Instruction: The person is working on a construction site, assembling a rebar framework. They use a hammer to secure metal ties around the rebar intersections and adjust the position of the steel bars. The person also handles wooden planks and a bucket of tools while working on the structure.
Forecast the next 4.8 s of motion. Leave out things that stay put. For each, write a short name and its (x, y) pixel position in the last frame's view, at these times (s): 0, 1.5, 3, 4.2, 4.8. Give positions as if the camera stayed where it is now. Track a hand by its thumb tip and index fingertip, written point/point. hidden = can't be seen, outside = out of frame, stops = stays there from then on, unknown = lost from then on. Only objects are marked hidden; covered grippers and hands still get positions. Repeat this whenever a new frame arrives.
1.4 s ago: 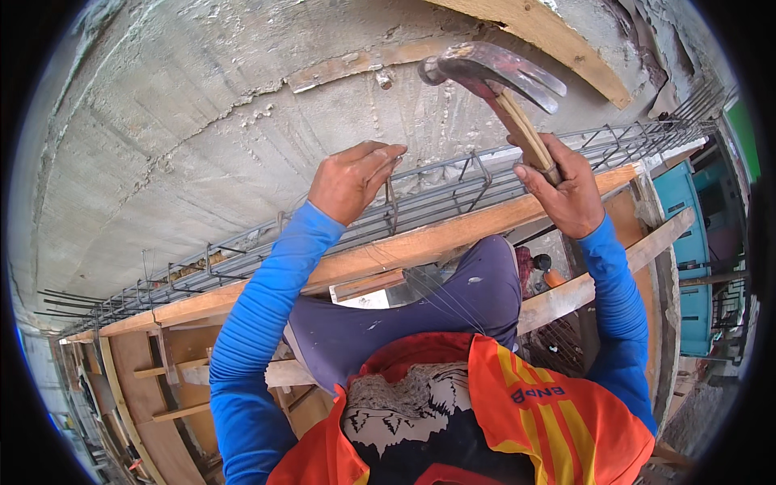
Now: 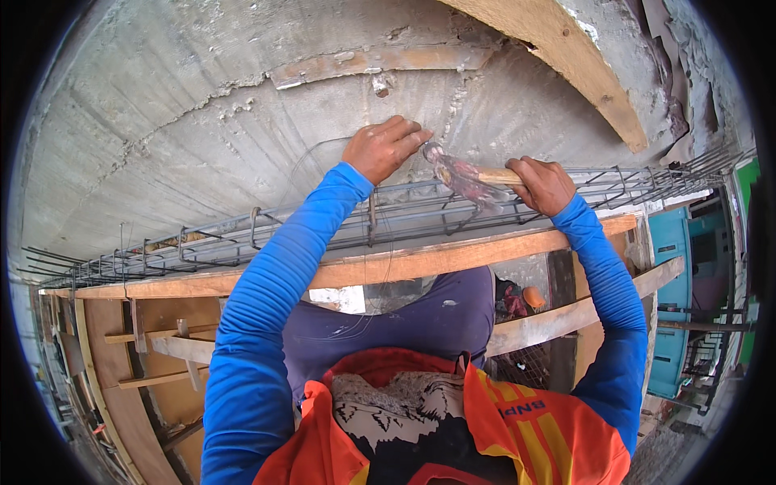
claw hammer with wooden handle: (480, 176) (490, 169) (490, 168) (501, 234) (499, 209)
left hand: (412, 146)/(428, 133) (414, 144)/(418, 132) (417, 138)/(406, 131) stops

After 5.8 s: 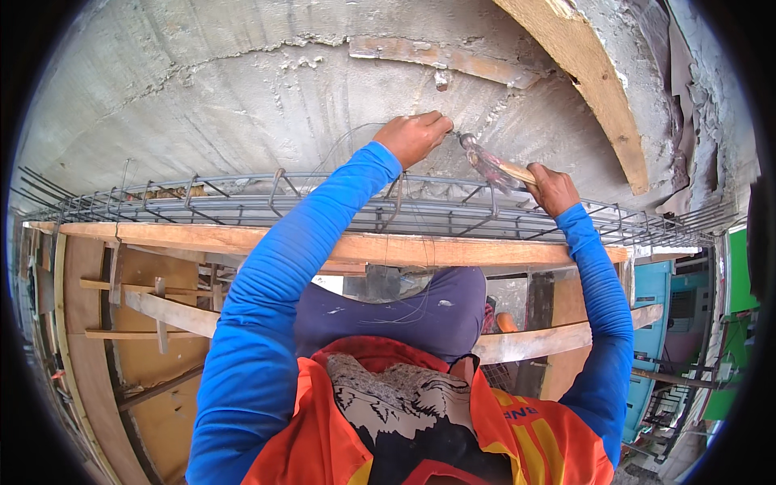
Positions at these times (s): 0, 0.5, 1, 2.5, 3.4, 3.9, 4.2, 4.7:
claw hammer with wooden handle: (504, 169) (512, 155) (297, 176) (310, 155) (320, 185) (306, 180) stops
thin metal tie wire: (426, 240) (446, 213) (450, 163) stops
left hand: (442, 140)/(443, 129) (454, 167)/(459, 168) (468, 249)/(462, 242) (490, 273)/(494, 236) (477, 262)/(488, 228) (470, 261)/(470, 249) (447, 248)/(456, 214) (415, 248)/(414, 207)
right hand: (530, 192)/(532, 179) (530, 184)/(538, 169) (341, 194)/(344, 170) (343, 175)/(346, 131) (337, 165)/(337, 157) (307, 168)/(309, 149) (374, 139)/(380, 104) (477, 410)/(478, 409)

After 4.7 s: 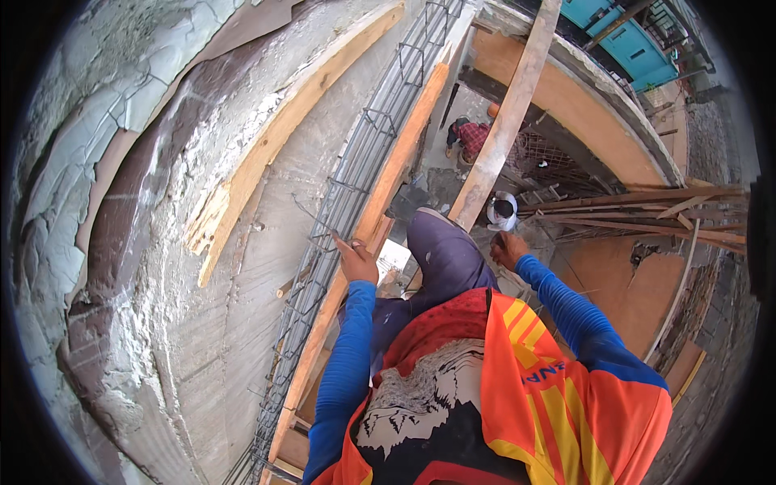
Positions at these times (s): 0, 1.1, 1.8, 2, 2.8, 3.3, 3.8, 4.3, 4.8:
left hand: (356, 243)/(331, 231) (352, 243)/(328, 233) (471, 387)/(449, 384) (477, 389)/(454, 387) (429, 320)/(436, 308) (453, 335)/(455, 321) (452, 328)/(452, 318) (405, 327)/(401, 317) (371, 340)/(371, 332)
right hand: (495, 245)/(498, 241) (474, 351)/(476, 342) (448, 306)/(450, 299) (445, 301)/(447, 294) (445, 321)/(447, 313) (455, 338)/(457, 329) (454, 345)/(456, 336) (474, 330)/(477, 321) (499, 303)/(501, 291)

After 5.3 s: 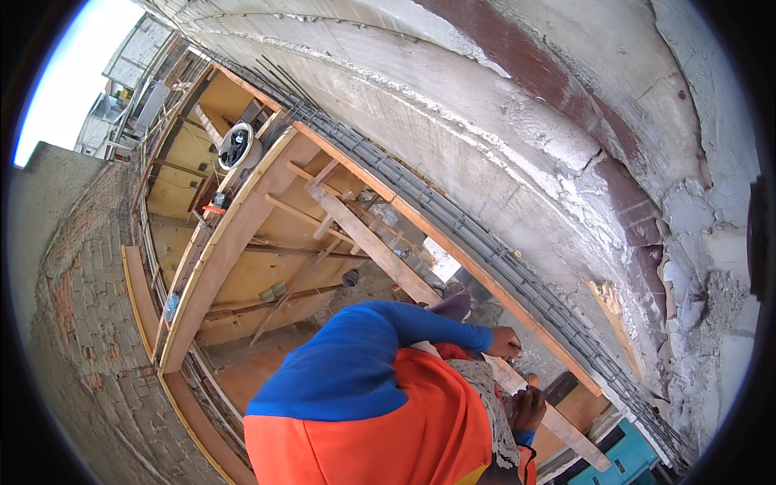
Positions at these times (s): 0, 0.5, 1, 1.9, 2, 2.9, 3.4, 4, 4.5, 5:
claw hammer with wooden handle: (515, 255) (515, 255) (515, 255) (515, 255) (515, 255) (520, 262) (524, 266) (496, 298) (496, 351) (507, 365)
left hand: (519, 353)/(513, 354) (509, 289)/(510, 295) (401, 309)/(402, 312) (454, 272)/(454, 272) (463, 270)/(461, 269) (445, 270)/(445, 264) (456, 256)/(457, 254) (496, 234)/(498, 239) (535, 336)/(533, 332) (535, 336)/(536, 331)
right hand: (522, 393)/(524, 392) (523, 311)/(520, 310) (530, 257)/(543, 256) (534, 270)/(535, 273) (522, 259)/(526, 262) (511, 258)/(515, 250) (509, 279)/(517, 271) (461, 319)/(476, 321) (482, 347)/(480, 343) (501, 361)/(495, 350)

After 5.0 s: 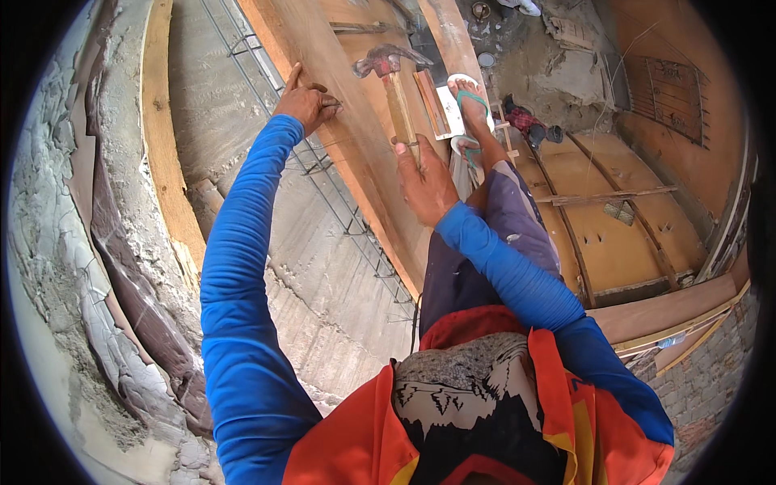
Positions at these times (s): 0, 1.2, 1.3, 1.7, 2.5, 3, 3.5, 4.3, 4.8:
claw hammer with wooden handle: (396, 103) (437, 113) (371, 140) (371, 142) (382, 131) (482, 105) (368, 141) (499, 115) (393, 242)
left hand: (337, 109)/(336, 106) (309, 65)/(254, 68) (311, 72)/(263, 66) (307, 71)/(266, 64) (302, 72)/(267, 64) (304, 71)/(271, 62) (307, 69)/(271, 58) (356, 235)/(344, 229) (395, 248)/(381, 233)
right hand: (400, 149)/(407, 146) (402, 142)/(399, 146) (371, 174)/(374, 177) (377, 167)/(377, 169) (382, 164)/(374, 174) (445, 136)/(429, 141) (386, 168)/(382, 178) (520, 153)/(521, 161) (441, 254)/(435, 229)

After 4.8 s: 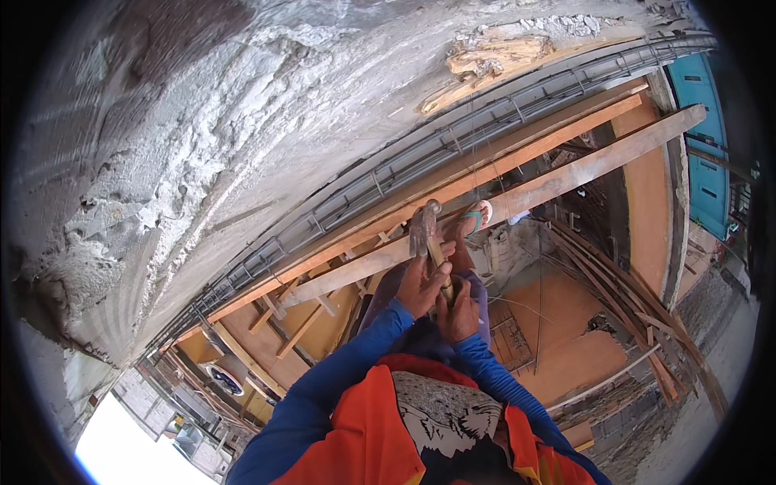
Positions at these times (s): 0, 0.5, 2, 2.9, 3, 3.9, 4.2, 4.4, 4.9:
claw hammer with wooden handle: (435, 252) (364, 211) (355, 222) stops
thin metal tie wire: (473, 139) (498, 126) (501, 138) (498, 124) (500, 122) (504, 113) stops
left hand: (440, 261)/(431, 233) (367, 221)/(360, 205) (488, 176)/(487, 131) (488, 176)/(488, 150) (488, 175)/(489, 150) (504, 168)/(506, 143) (507, 165)/(521, 143) stops
right hand: (439, 295)/(454, 279) (492, 131)/(510, 122) (522, 170)/(521, 176) (526, 169)/(528, 177) (527, 168)/(527, 176) (534, 157)/(533, 171) (536, 157)/(535, 172) (534, 165)/(533, 178) (532, 168)/(528, 177)

